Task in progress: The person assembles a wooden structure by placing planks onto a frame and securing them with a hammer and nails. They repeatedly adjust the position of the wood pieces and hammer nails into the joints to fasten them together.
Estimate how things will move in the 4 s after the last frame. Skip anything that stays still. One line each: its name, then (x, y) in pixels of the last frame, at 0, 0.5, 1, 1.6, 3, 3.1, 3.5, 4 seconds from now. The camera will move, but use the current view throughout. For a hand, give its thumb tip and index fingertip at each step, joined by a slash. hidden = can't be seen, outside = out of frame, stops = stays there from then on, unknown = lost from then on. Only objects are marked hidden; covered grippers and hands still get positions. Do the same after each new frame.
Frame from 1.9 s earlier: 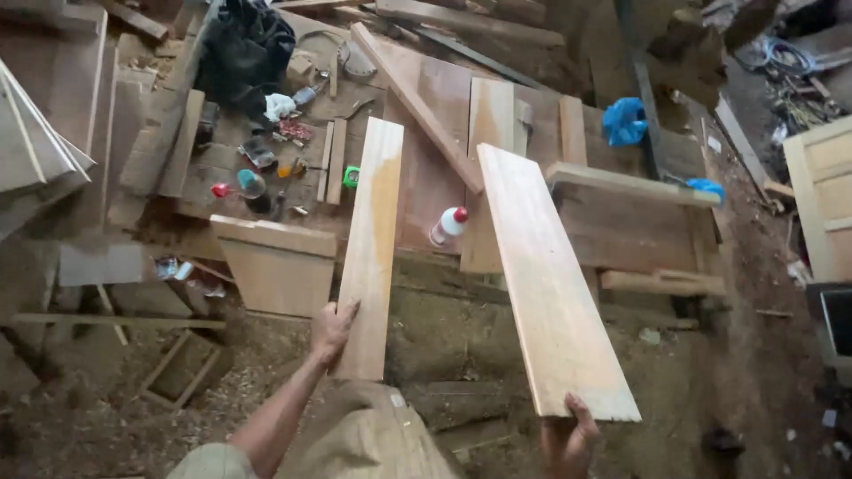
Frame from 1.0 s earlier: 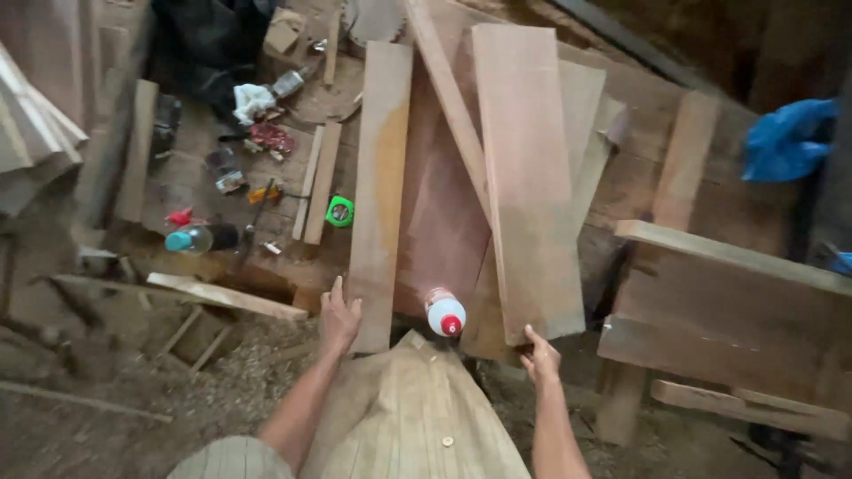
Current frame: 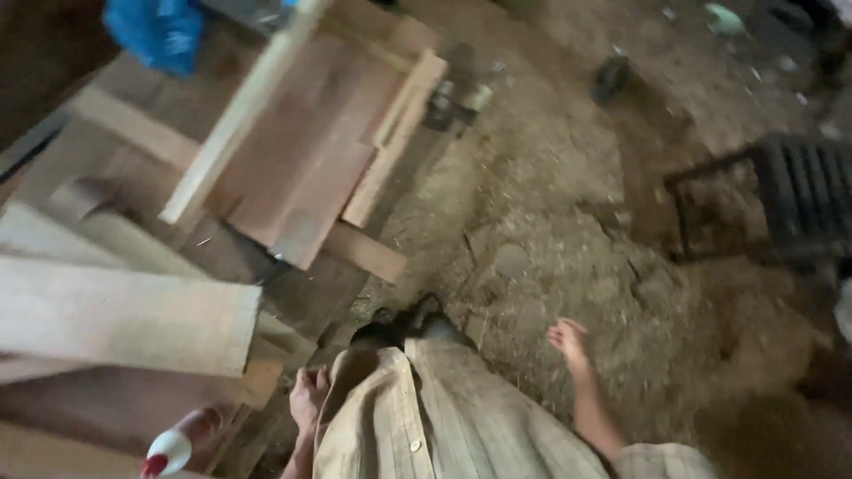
rough wooden block with a thin yellow strip: (395, 138) (395, 138) (395, 138) (563, 235) (605, 236) (610, 233) (631, 219) (637, 223)
metal clamp screw with a crank handle: (453, 109) (453, 109) (453, 109) (789, 237) (680, 255) (728, 220) (758, 196) (703, 242)
left hand: (322, 367)/(320, 381) (531, 341)/(533, 332) (626, 317)/(614, 334) (639, 253)/(634, 224) (638, 235)/(652, 191) (640, 236)/(653, 191) (650, 215)/(655, 189) (647, 224)/(651, 199)
right hand: (560, 320)/(557, 319) (579, 475)/outside (739, 426)/(731, 421) (701, 276)/(698, 277) (640, 287)/(628, 296) (686, 264)/(661, 271) (727, 276)/(724, 278) (678, 255)/(656, 255)

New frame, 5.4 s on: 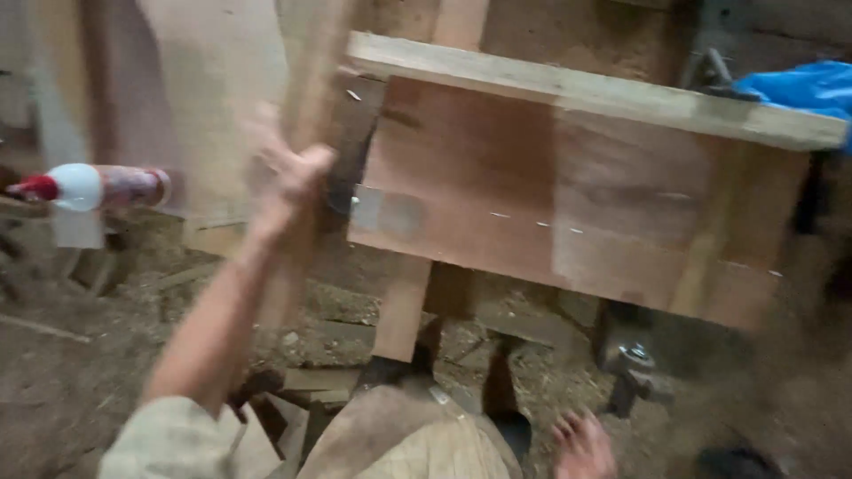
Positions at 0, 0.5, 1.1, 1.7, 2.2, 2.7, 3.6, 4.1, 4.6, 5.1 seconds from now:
rough wooden block with a thin yellow strip: (304, 146) (248, 133) (248, 160) (248, 160) (248, 160) (248, 160) (248, 160) (248, 160) (248, 160) (399, 228)
reddish wooden panel with a cross batten: (566, 200) (547, 192) (524, 267) (688, 83) (557, 200) (546, 199) (557, 181) (557, 172) (561, 181) (561, 181)
left hand: (324, 151)/(275, 110) (274, 127)/(216, 85) (539, 174)/(508, 187) (479, 164)/(467, 148) (527, 300)/(531, 303) (534, 277)/(529, 278) (525, 263)/(524, 277) (341, 238)/(342, 227) (232, 141)/(178, 121) (383, 275)/(397, 211)
right hand: (592, 425)/(589, 408) (548, 270)/(548, 270) (542, 347)/(539, 347) outside (537, 123)/(541, 117) (530, 165)/(528, 156) (573, 263)/(557, 260) (586, 259)/(585, 255) (544, 323)/(528, 336) (516, 387)/(513, 391)

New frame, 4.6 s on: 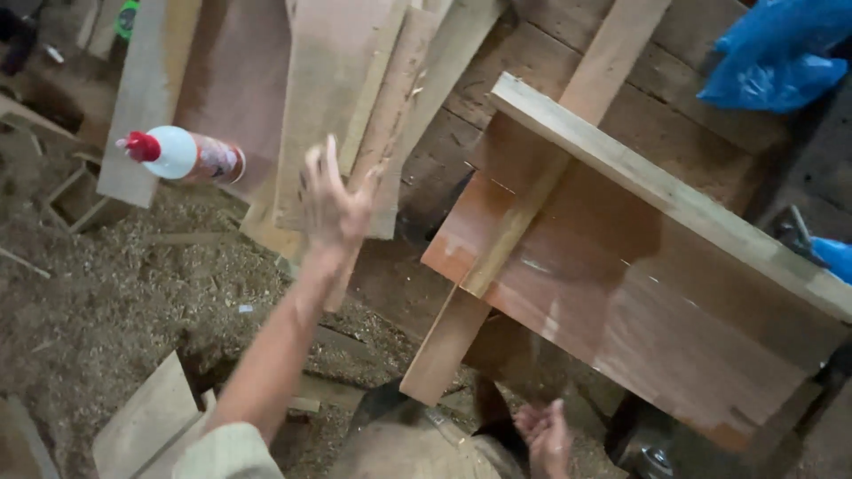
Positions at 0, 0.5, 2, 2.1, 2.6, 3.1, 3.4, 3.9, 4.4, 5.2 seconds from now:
rough wooden block with a thin yellow strip: (379, 146) (513, 298) (668, 426) (669, 423) (646, 417) (648, 416) (647, 419) (677, 420) stops
metal clamp screw with a crank handle: (650, 459) (650, 459) (577, 470) (593, 472) outside outside outside outside outside outside
left hand: (385, 173)/(338, 136) (475, 337)/(510, 283) (645, 437)/(706, 444) (647, 438)/(710, 449) (646, 436)/(714, 462) (649, 440)/(724, 464) (650, 440)/(723, 463) (644, 475)/(660, 460) (577, 453)/(577, 449) (595, 425)/(622, 376)
right hand: (562, 401)/(541, 408) (516, 453)/(510, 456) (584, 465)/(591, 453) (638, 476)/(630, 468) outside outside/(582, 478) (566, 442)/(563, 443) outside outside outside

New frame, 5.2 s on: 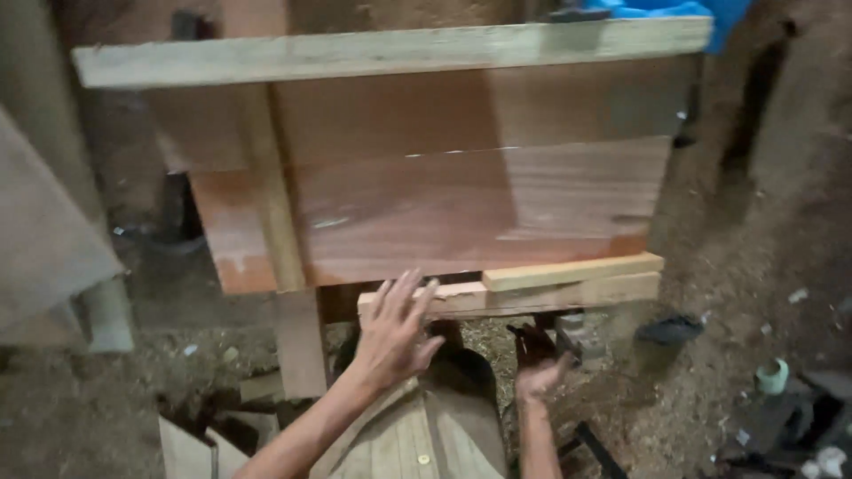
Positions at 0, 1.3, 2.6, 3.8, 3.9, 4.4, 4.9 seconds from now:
rough wooden block with a thin yellow strip: (513, 293) (513, 293) (532, 293) (528, 294) (526, 292) (513, 295) (494, 300)
metal clamp screw with a crank handle: (570, 338) (558, 355) (553, 338) (508, 342) (504, 343) (529, 343) (542, 348)
left hand: (441, 337)/(436, 283) (309, 76)/(298, 38) (506, 314)/(533, 283) (542, 304)/(568, 285) (541, 302)/(568, 286) (518, 317)/(569, 286) (518, 307)/(565, 287)
right hand: (573, 351)/(539, 343) (535, 345)/(542, 336) (661, 258)/(641, 264) (493, 331)/(494, 316) (511, 333)/(514, 313) (573, 365)/(580, 356) (561, 371)/(566, 390)

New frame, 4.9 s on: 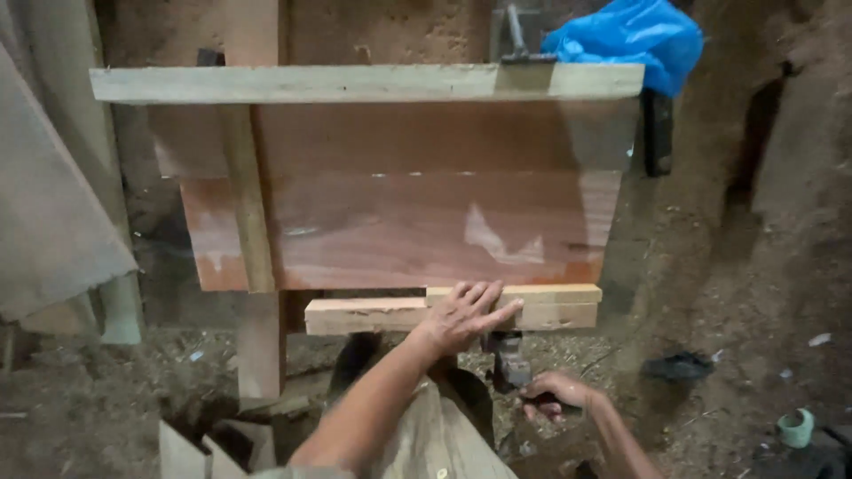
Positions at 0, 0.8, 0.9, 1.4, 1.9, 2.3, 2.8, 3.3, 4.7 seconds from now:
metal clamp screw with a crank handle: (509, 363) (511, 358) (513, 359) (507, 373) (518, 348) (520, 356) (510, 353) stops
black-handled hammer: (656, 130) (656, 130) (656, 130) (656, 130) (656, 130) (656, 130) (656, 130) (656, 130) (664, 107)
left hand: (478, 319)/(520, 300) (491, 335)/(519, 296) (488, 323)/(518, 296) (469, 343)/(484, 328) (440, 341)/(445, 337) (466, 326)/(461, 316) (368, 271)/(324, 238) (593, 193)/(543, 162) (548, 178)/(512, 161)
right hand: (523, 387)/(527, 406) (493, 378)/(494, 394) (493, 371)/(489, 385) (498, 377)/(532, 380) (481, 374)/(485, 370) (482, 370)/(486, 377) (614, 392)/(615, 387) (603, 387)/(602, 384) (671, 148)/(673, 127)

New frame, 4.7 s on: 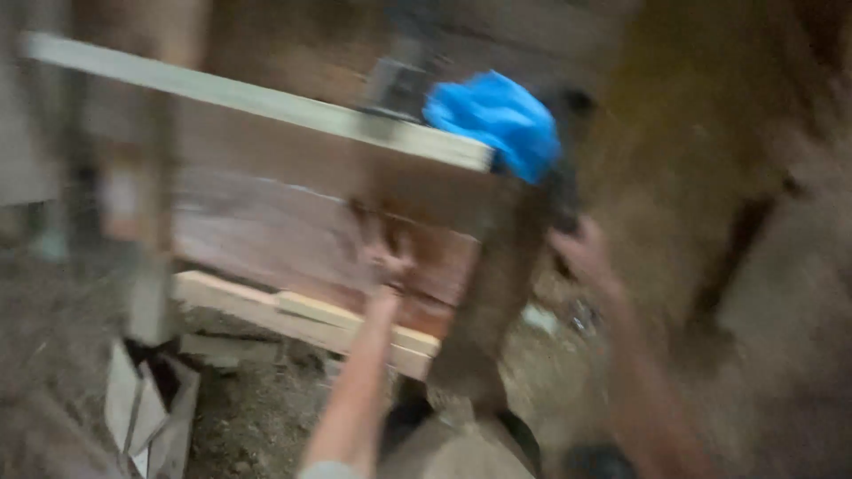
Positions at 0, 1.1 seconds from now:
black-handled hammer: (564, 200) (458, 239)
left hand: (411, 227)/(377, 201) (390, 230)/(364, 208)
right hand: (553, 239)/(566, 221) (467, 289)/(480, 258)

